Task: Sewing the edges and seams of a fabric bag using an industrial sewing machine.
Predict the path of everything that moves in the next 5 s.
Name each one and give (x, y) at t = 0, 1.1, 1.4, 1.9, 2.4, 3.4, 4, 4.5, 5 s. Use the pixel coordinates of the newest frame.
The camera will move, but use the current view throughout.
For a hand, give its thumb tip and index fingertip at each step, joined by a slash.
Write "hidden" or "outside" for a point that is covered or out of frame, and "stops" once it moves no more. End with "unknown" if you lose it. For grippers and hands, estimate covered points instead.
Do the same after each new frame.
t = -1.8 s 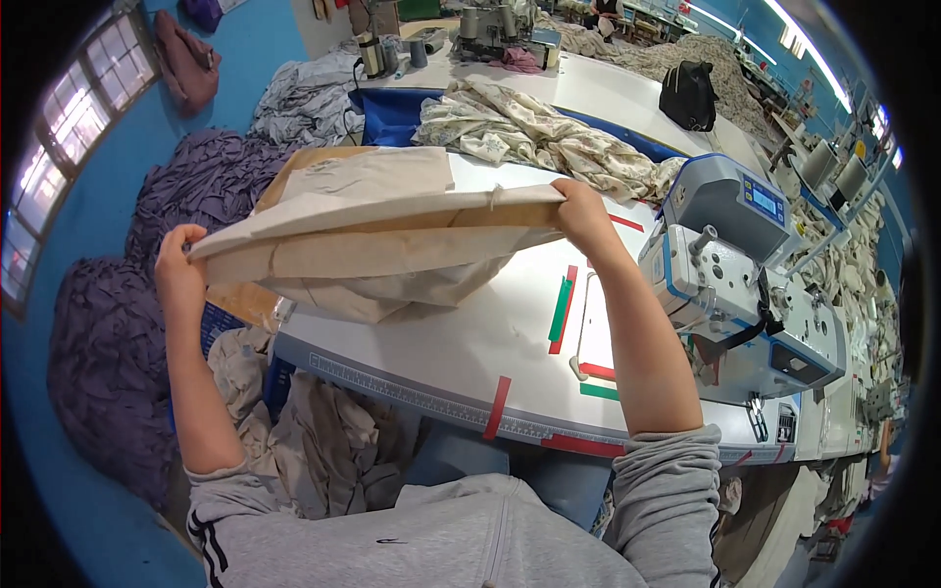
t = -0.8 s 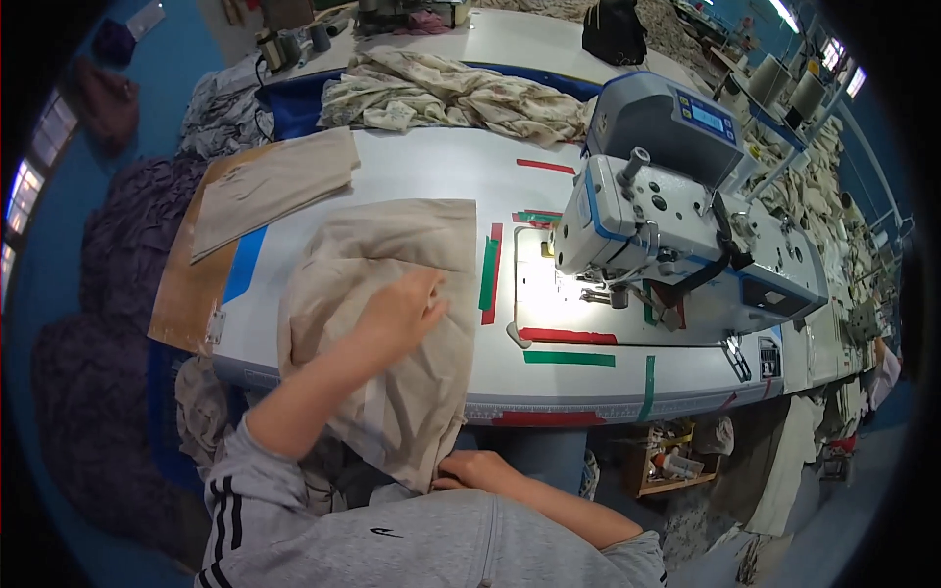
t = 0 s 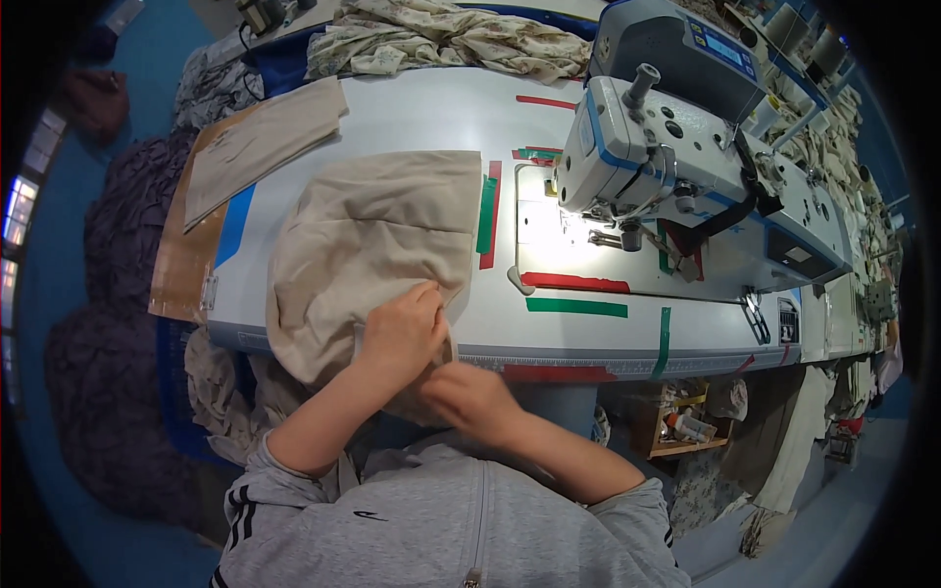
beige fabric bag with strap: (370, 265) (422, 318) (441, 325) (472, 294) (435, 285) (432, 248) stops
left hand: (437, 315)/(433, 302) (516, 236)/(516, 225) (518, 246)/(513, 233) (537, 197)/(531, 190) (537, 318)/(541, 255) (536, 337)/(535, 316) (529, 335)/(524, 321) (530, 320)/(529, 310) (520, 306)/(506, 310)
right hand: (432, 404)/(421, 391) (487, 365)/(474, 349) (538, 300)/(532, 275) (572, 272)/(572, 255) (576, 253)/(579, 244) (574, 300)/(562, 280) (570, 271)/(571, 263) (573, 275)/(571, 265) (569, 264)/(571, 263)

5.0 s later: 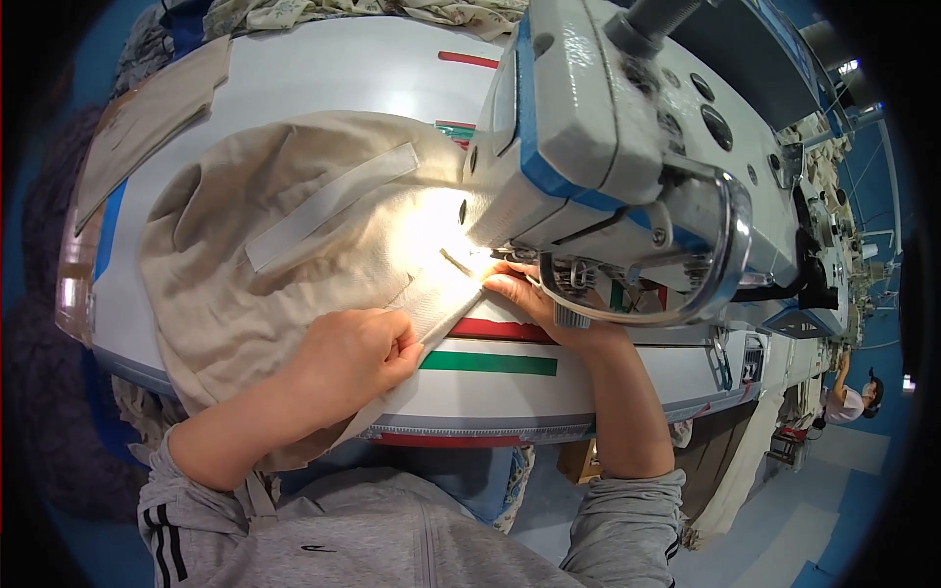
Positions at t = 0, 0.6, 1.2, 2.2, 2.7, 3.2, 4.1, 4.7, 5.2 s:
beige fabric bag with strap: (301, 265) (300, 260) (326, 302) (310, 300) (352, 364) (311, 300) (314, 284) (311, 294) (305, 293)
metal swing-away seam guide: (640, 300) (640, 300) (640, 300) (640, 300) (640, 300) (640, 300) (640, 300) (616, 305) (515, 320)
left hand: (413, 349)/(395, 352) (415, 347)/(462, 295) (456, 349)/(475, 280) (459, 317)/(465, 262) (333, 412)/(310, 382) (433, 328)/(462, 304) (427, 335)/(472, 309) (431, 348)/(467, 328) (434, 357)/(479, 309)
right hand: (490, 285)/(494, 279) (495, 290)/(492, 266) (517, 268)/(521, 239) (461, 402)/(449, 370) (465, 536)/(451, 528) (449, 528)/(430, 517) (437, 520)/(422, 504) (608, 329)/(625, 317) (478, 382)/(466, 352)

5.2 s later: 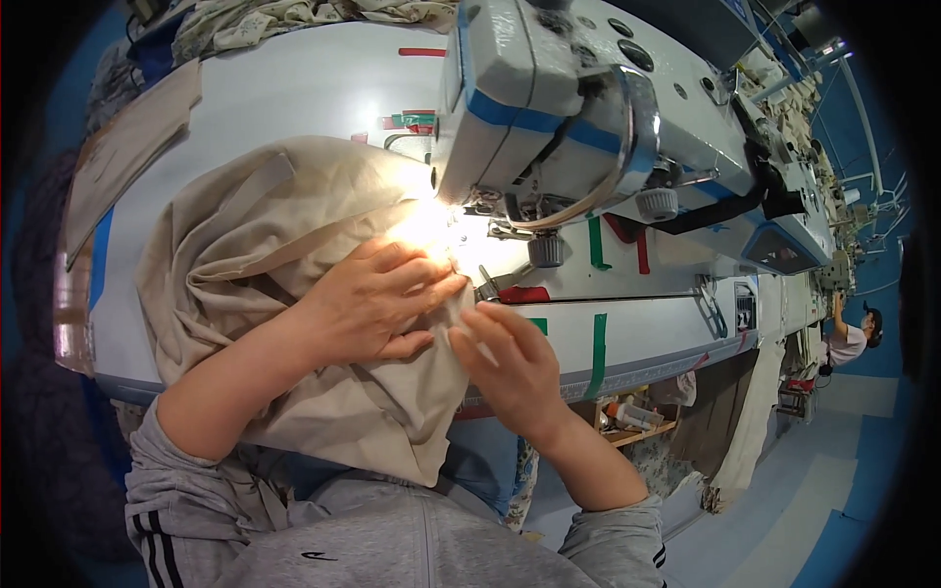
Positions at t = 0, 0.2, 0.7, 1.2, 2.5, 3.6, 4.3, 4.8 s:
beige fabric bag with strap: (294, 287) (304, 284) (315, 291) (288, 294) (331, 301) (315, 298) (313, 300) (351, 154)
beige fabric panel: (129, 144) (129, 144) (129, 144) (129, 144) (129, 144) (117, 148) (112, 123) (272, 305)
metal swing-away seam guide: (497, 282) (497, 282) (504, 280) (506, 237) stops
left hand: (424, 334)/(460, 280) (427, 339)/(465, 280) (465, 321)/(481, 307) (389, 288)/(400, 261) (331, 337)/(304, 317) (162, 151)/(158, 150) (99, 122)/(96, 123) (337, 359)/(352, 351)
right hand: (470, 353)/(453, 323) (470, 364)/(454, 334) (516, 304)/(524, 287) (453, 395)/(438, 385) (447, 473)/(440, 467) (487, 403)/(483, 398) (477, 404)/(473, 400) (463, 403)/(456, 392)

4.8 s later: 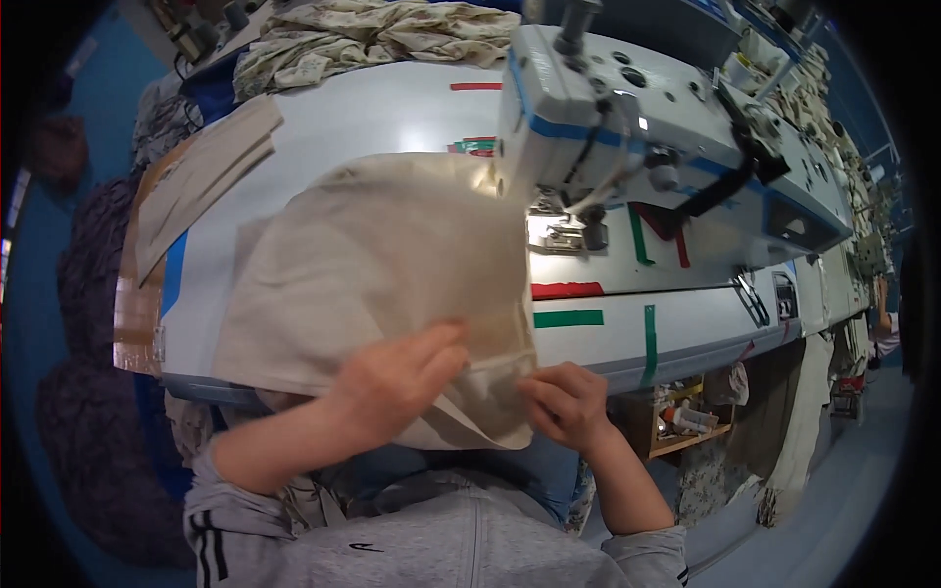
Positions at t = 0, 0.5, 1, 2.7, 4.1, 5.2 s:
beige fabric bag with strap: (426, 176) (417, 200) (409, 202) (399, 207) (391, 208) (390, 201)
beige fabric panel: (375, 294) (388, 345) (390, 357) (398, 358) (393, 345) (396, 338)
left hand: (422, 352)/(438, 343) (456, 451)/(460, 433) (484, 311)/(472, 296) (491, 307)/(514, 285) (505, 285)/(505, 274) (488, 288)/(512, 264)
right hand: (532, 398)/(527, 386) (511, 439)/(502, 428) (524, 445)/(515, 435) (522, 463)/(529, 464) (528, 461)/(537, 464) (530, 447)/(528, 436)

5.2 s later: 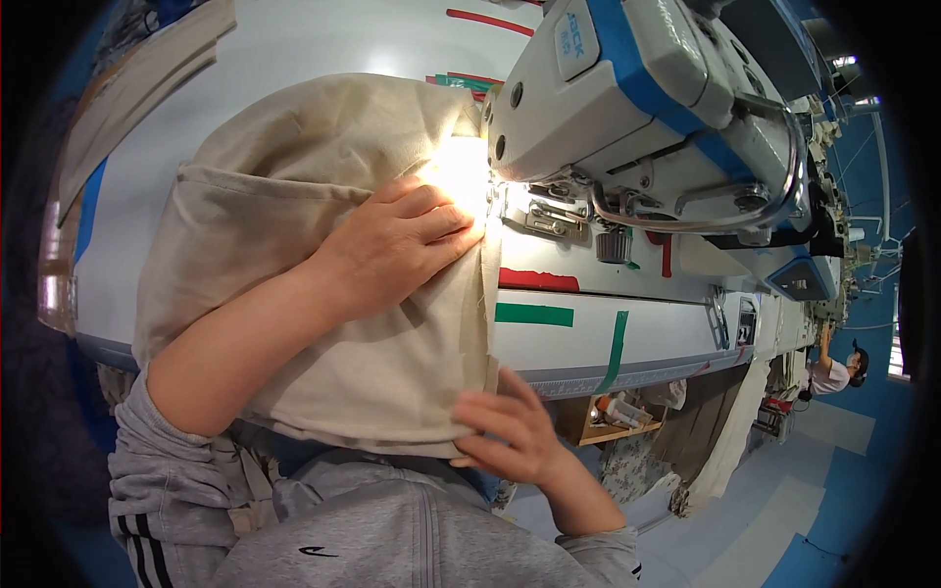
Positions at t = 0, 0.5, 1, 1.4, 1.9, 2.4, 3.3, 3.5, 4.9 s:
beige fabric bag with strap: (338, 132) (340, 125) (343, 129) (344, 123) (349, 125) (345, 129) (335, 135) (338, 132) (361, 85)
beige fabric panel: (324, 316) (327, 320) (333, 318) (326, 317) (326, 315) (318, 310) (316, 310) (318, 306) (324, 229)
metal swing-away seam guide: (553, 222) (554, 208) (608, 306) stops
left hand: (442, 256)/(475, 231) (446, 249)/(474, 229) (453, 247)/(473, 233) (475, 234)/(469, 217) (480, 227)/(462, 210) (450, 263)/(478, 237) (458, 275)/(491, 247) (460, 267)/(486, 241) (433, 367)/(456, 338)
right hand: (470, 443)/(469, 432) (509, 255)/(505, 206) (526, 342)/(546, 336) (474, 376)/(502, 384) (482, 378)/(504, 390) (497, 311)/(518, 321) (483, 326)/(487, 309) (484, 323)/(487, 304) (447, 438)/(460, 424)

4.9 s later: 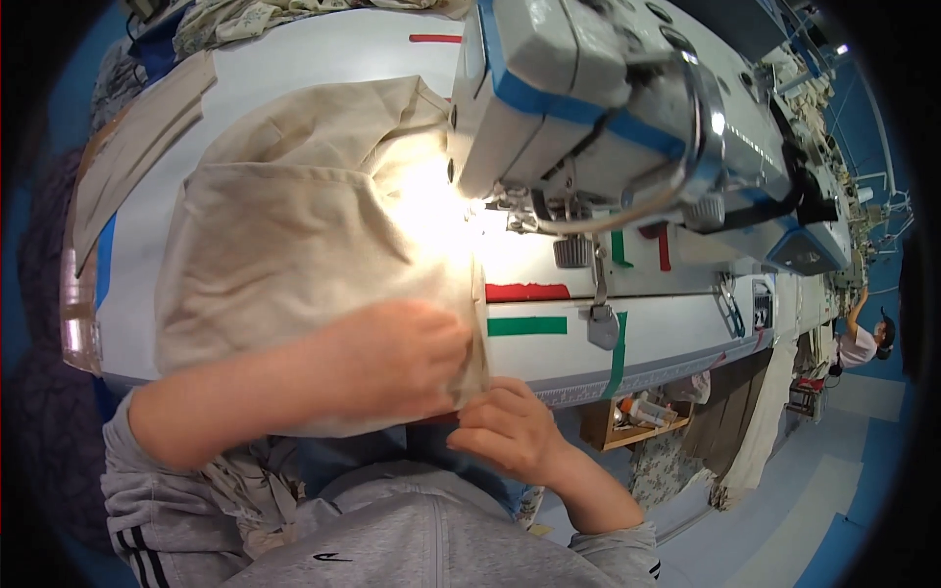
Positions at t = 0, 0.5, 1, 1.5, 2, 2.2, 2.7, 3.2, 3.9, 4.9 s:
beige fabric bag with strap: (331, 125) (328, 132) (315, 381) (373, 433) (390, 453) (396, 429) (413, 449) (419, 454) (412, 459) (395, 431)
beige fabric panel: (316, 265) (314, 283) (319, 255) (283, 299) (305, 293) (303, 296) (315, 301) (317, 303) (318, 306) (309, 293)
left hand: (431, 386)/(451, 356) (336, 402)/(350, 376) (280, 310)/(299, 280) (351, 472)/(329, 410) (405, 398)/(430, 368) (419, 366)/(442, 339) (434, 403)/(452, 385) (433, 404)/(461, 389) (436, 428)/(464, 407) (455, 316)/(482, 271)
right hand: (451, 454)/(463, 439) (437, 413)/(431, 387) (369, 371)/(371, 328) (386, 503)/(377, 496) (418, 473)/(404, 462) (443, 498)/(428, 490) (453, 497)/(438, 484) (467, 433)/(478, 427) (467, 335)/(490, 349) (478, 359)/(478, 350)

